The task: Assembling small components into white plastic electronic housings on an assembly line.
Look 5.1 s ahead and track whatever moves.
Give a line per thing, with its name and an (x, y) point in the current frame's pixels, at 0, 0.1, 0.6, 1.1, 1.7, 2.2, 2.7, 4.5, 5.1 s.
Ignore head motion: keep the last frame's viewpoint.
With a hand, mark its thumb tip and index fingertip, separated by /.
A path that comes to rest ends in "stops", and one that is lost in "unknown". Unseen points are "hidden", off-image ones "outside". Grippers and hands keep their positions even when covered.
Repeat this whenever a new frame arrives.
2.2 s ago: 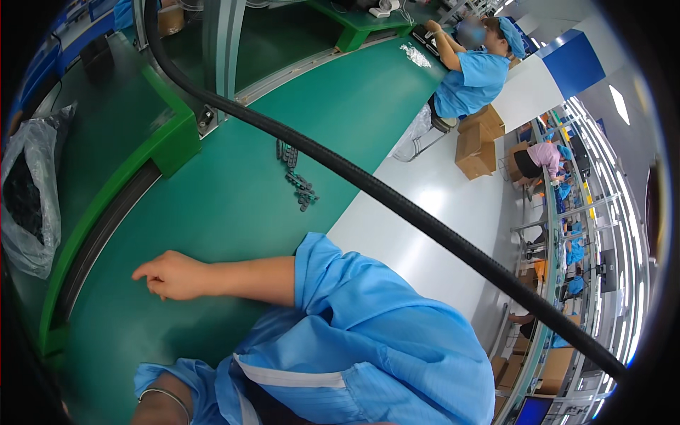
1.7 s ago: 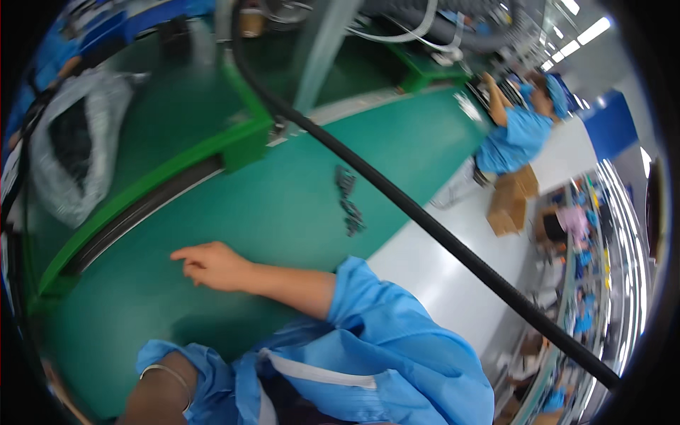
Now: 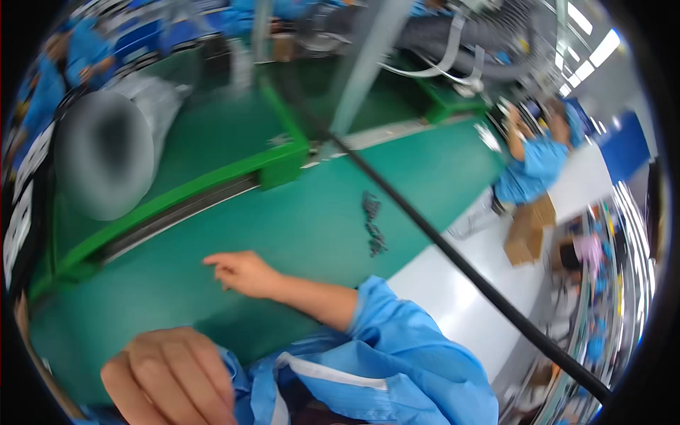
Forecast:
left hand: outside/(171, 419) (243, 363)/(229, 361) (222, 251)/(226, 244) (216, 248)/(215, 232) (216, 248)/(220, 236) (216, 246)/(223, 241) (220, 248)/(226, 242) (233, 251)/(236, 244) (233, 249)/(236, 243)
right hand: (226, 272)/(212, 258) (216, 274)/(202, 262) (213, 274)/(209, 268) (214, 272)/(211, 268) (214, 271)/(211, 268) (213, 270)/(211, 269) (216, 271)/(214, 269) (227, 269)/(223, 266) (227, 269)/(223, 267)

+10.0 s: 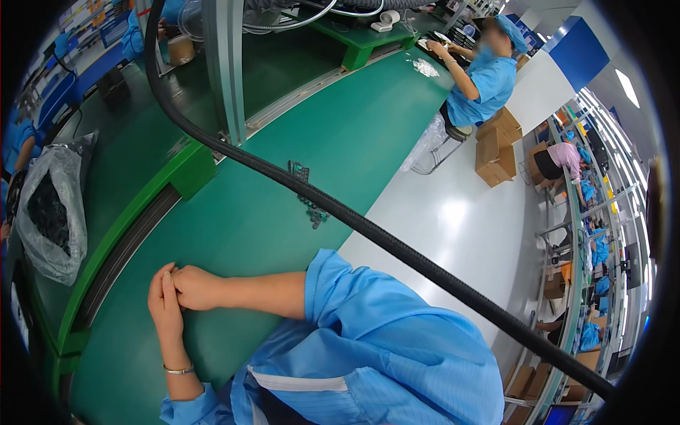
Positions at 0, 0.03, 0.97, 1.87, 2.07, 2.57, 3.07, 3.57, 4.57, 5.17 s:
left hand: (166, 275)/(172, 266) (166, 275)/(172, 266) (125, 304)/(105, 285) outside outside outside unknown
right hand: (173, 296)/(171, 295) (173, 296)/(171, 295) (178, 295)/(170, 292) (187, 283)/(179, 279) (180, 293)/(171, 290) (177, 294)/(168, 291) (177, 296)/(168, 294) (175, 298)/(166, 295) stops

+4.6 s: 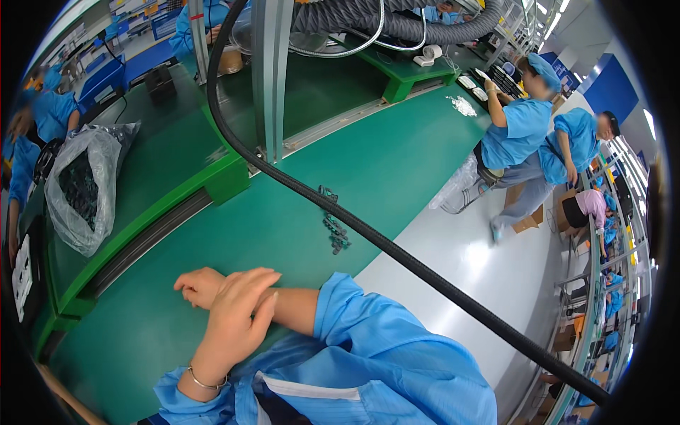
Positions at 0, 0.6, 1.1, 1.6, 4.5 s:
left hand: (273, 300)/(274, 279) (244, 288)/(242, 268) (217, 269)/(219, 255) (215, 270)/(218, 260) (215, 272)/(218, 261)

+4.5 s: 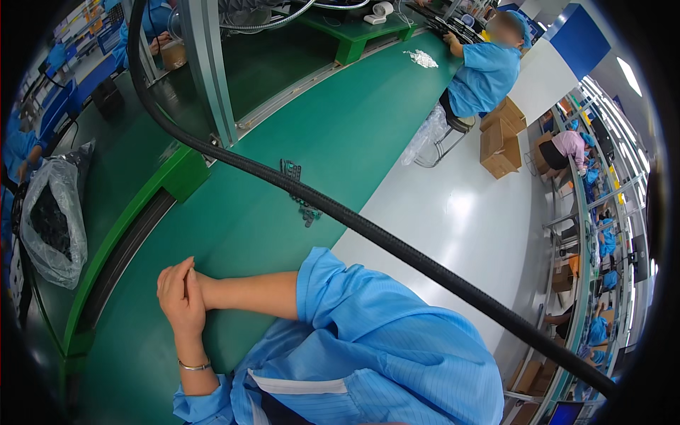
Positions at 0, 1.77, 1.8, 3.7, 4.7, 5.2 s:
black tray stack with three white housings: hidden (406, 110) (384, 111) (349, 299) (342, 279) (342, 279)
left hand: (190, 273)/(191, 261) (183, 265)/(180, 253) (190, 265)/(187, 253) (371, 354)/(364, 342) (314, 372)/(280, 375) (168, 239)/(163, 202)
right hand: (173, 308)/(168, 299) (434, 137)/(429, 137) (433, 139)/(428, 139) (413, 154)/(401, 145) (396, 177)/(394, 169) (398, 184)/(395, 176)

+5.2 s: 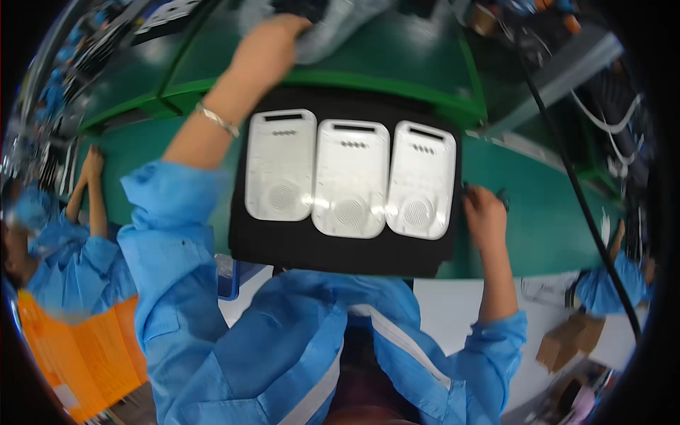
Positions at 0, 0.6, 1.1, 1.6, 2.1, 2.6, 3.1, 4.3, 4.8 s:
dark rubber button strip: hidden hidden hidden hidden (456, 196) (465, 184) (415, 141) hidden hidden
dark rubber button strip: hidden hidden hidden (273, 44) (282, 118) (283, 128) (289, 128) (305, 146) (283, 138)
dark rubber button strip with green key: hidden hidden hidden (295, 54) (302, 131) (304, 140) (311, 142) (338, 151) (347, 148)
left hand: (283, 37)/(300, 21) (278, 22)/(286, 13) (271, 16)/(275, 7) (269, 51)/(272, 39) (276, 126)/(281, 114) (277, 134)/(284, 121) (283, 135)/(289, 122) (307, 151)/(307, 133) (281, 135)/(282, 126)
right hand: (467, 197)/(471, 189) (465, 199)/(464, 190) (469, 198)/(467, 192) (468, 205)/(468, 198) (464, 207)/(456, 199) (472, 196)/(471, 180) (429, 149)/(423, 139) (349, 158)/(346, 146) (362, 144)/(353, 138)

